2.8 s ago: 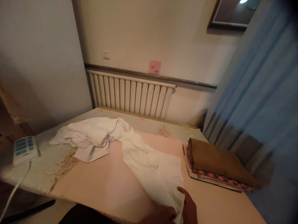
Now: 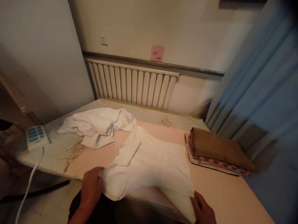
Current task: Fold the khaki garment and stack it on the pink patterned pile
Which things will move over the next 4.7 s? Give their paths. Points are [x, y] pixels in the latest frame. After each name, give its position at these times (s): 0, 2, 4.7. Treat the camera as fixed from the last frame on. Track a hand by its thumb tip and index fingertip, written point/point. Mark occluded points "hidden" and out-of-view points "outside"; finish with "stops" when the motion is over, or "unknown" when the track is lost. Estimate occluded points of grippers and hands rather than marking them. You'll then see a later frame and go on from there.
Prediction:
white short-sleeved shirt: [150, 166] [145, 164] [144, 165]
right hand: [192, 197]/[192, 193] [192, 199]/[188, 187] [184, 172]/[183, 165]

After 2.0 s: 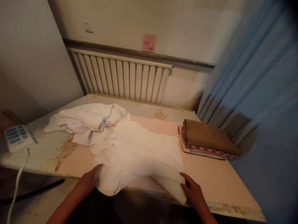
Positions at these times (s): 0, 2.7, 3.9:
right hand: [183, 183]/[180, 174] [177, 161]/[176, 155] [175, 174]/[175, 167]

